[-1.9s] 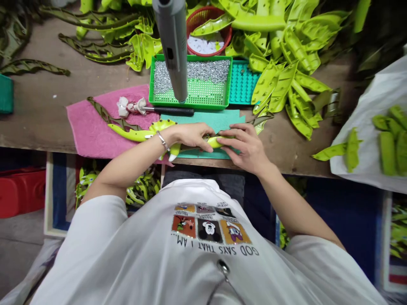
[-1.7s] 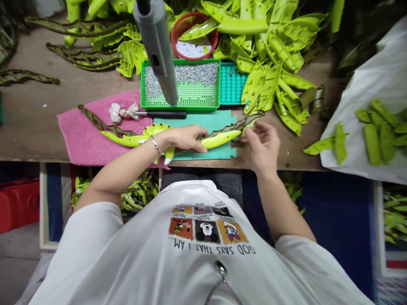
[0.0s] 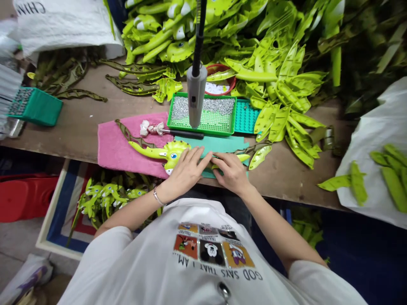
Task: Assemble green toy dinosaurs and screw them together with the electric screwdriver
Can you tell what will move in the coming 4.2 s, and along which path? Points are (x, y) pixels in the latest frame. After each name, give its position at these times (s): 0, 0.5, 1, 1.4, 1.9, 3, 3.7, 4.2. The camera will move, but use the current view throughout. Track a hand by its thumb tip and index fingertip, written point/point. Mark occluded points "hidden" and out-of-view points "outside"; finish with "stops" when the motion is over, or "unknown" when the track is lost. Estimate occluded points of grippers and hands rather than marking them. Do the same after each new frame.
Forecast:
green toy dinosaur bow: (176, 155) (194, 152) (197, 156) stops
handful of small screws: hidden hidden hidden (213, 132) (207, 149) (203, 168) (200, 164) (191, 168)
left hand: (200, 170)/(211, 153) (212, 178)/(222, 165) (221, 152)/(223, 140) (210, 125)/(216, 119) (200, 146)/(208, 139) (196, 166)/(205, 160) (189, 164)/(197, 156) (184, 167)/(192, 157)
right hand: (215, 165)/(208, 161) (239, 133)/(229, 129) (223, 113)/(218, 116) (215, 129)/(215, 125) (213, 145)/(213, 142) (212, 163)/(221, 158) (211, 153)/(214, 151) (198, 167)/(199, 166)

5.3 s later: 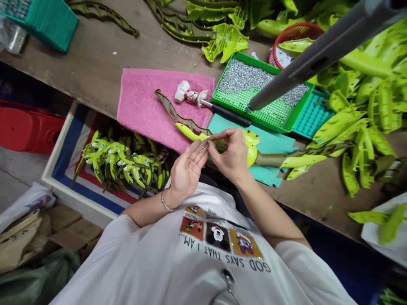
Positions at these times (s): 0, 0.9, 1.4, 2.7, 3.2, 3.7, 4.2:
handful of small screws: (198, 154) (205, 163) (208, 164) hidden hidden hidden hidden
left hand: (188, 148)/(196, 137) (198, 153)/(211, 148) (201, 154)/(214, 150) (175, 141)/(171, 140) (175, 140)/(174, 135) (229, 149)/(237, 140) (194, 131)/(187, 126)
right hand: (211, 142)/(216, 139) (240, 165)/(246, 167) (231, 167)/(232, 171) (181, 127)/(182, 123) (186, 134)/(183, 123) (251, 156)/(259, 154) (291, 165)/(300, 164)

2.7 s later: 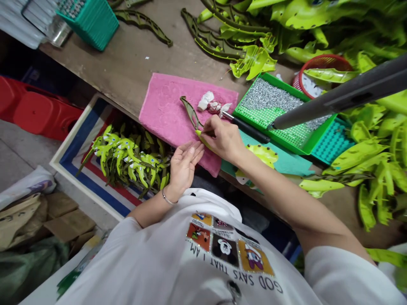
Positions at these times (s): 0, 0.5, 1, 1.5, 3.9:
green toy dinosaur bow: (259, 158) (259, 158) (259, 158) (264, 164) (245, 169)
gray electric screwdriver: (347, 96) (347, 96) (347, 96) (347, 96) (324, 137)
left hand: (196, 146)/(191, 144) (195, 145)/(195, 140) (250, 163)/(260, 155) (220, 140)/(213, 134) (224, 140)/(208, 139)
right hand: (202, 133)/(203, 130) (209, 141)/(207, 131) (272, 173)/(284, 172) (309, 187)/(320, 188) (255, 134)/(262, 126)

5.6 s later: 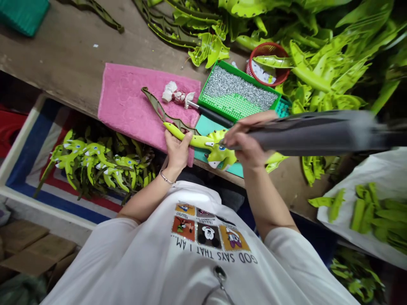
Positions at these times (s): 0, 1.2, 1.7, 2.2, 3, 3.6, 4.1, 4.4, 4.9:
green toy dinosaur bow: (218, 148) (224, 145) (222, 141) (226, 146) (227, 143) (215, 137) stops
gray electric screwdriver: (305, 134) (326, 174) (271, 162) outside (346, 164) (337, 93) (320, 91) (361, 128) (308, 153)
left hand: (193, 131)/(177, 129) (220, 165)/(211, 149) (222, 165)/(212, 158) (226, 173)/(219, 144) (226, 165)/(240, 135) (216, 154)/(218, 119) (219, 151)/(218, 119) stops
right hand: (251, 131)/(258, 121) (254, 164)/(262, 154) (220, 159)/(223, 154) (336, 158)/(345, 155) (286, 156)/(292, 152) (294, 88)/(292, 94) (281, 86)/(282, 94) (292, 120)/(296, 114) (243, 144)/(252, 139)

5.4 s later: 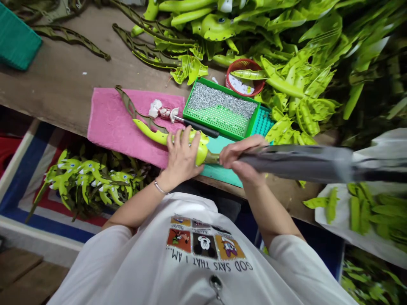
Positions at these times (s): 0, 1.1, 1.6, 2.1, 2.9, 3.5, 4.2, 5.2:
green toy dinosaur bow: (194, 147) (180, 143) (179, 143) (180, 142) (179, 141) (179, 142) (179, 142) (120, 172)
gray electric screwdriver: (296, 163) (297, 99) (295, 149) (296, 128) (296, 105) (344, 166) (308, 149) (283, 100)
left hand: (201, 162)/(197, 132) (216, 162)/(211, 146) (215, 161)/(211, 146) (216, 162)/(211, 146) (214, 161)/(216, 146) (219, 160)/(232, 152) (221, 162)/(232, 154) (105, 182)/(95, 162)
right hand: (234, 162)/(236, 148) (258, 98)/(259, 97) (241, 146)/(248, 140) unknown

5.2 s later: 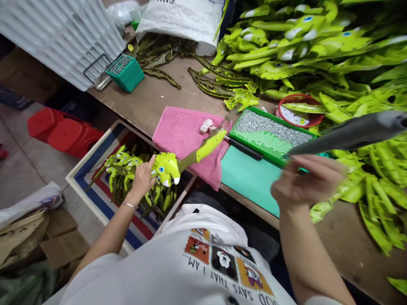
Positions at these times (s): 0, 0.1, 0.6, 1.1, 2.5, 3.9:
green toy dinosaur bow: (166, 168) (166, 169) (175, 171) (178, 174) (171, 176) (185, 177)
gray electric screwdriver: (353, 134) (328, 125) stops
cloth-wrapped hammer with black handle: (229, 140) (227, 140) (228, 141) (211, 161) (222, 135) (213, 169)
left hand: (153, 172)/(154, 155) (158, 177)/(155, 160) (169, 182)/(166, 165) (173, 187)/(169, 169) (159, 190)/(163, 171) (178, 188)/(177, 172)
right hand: (271, 159)/(268, 145) (247, 153)/(242, 145) (233, 151)/(236, 145) (212, 171)/(206, 157) (221, 148)/(219, 135) (220, 180)/(209, 169)

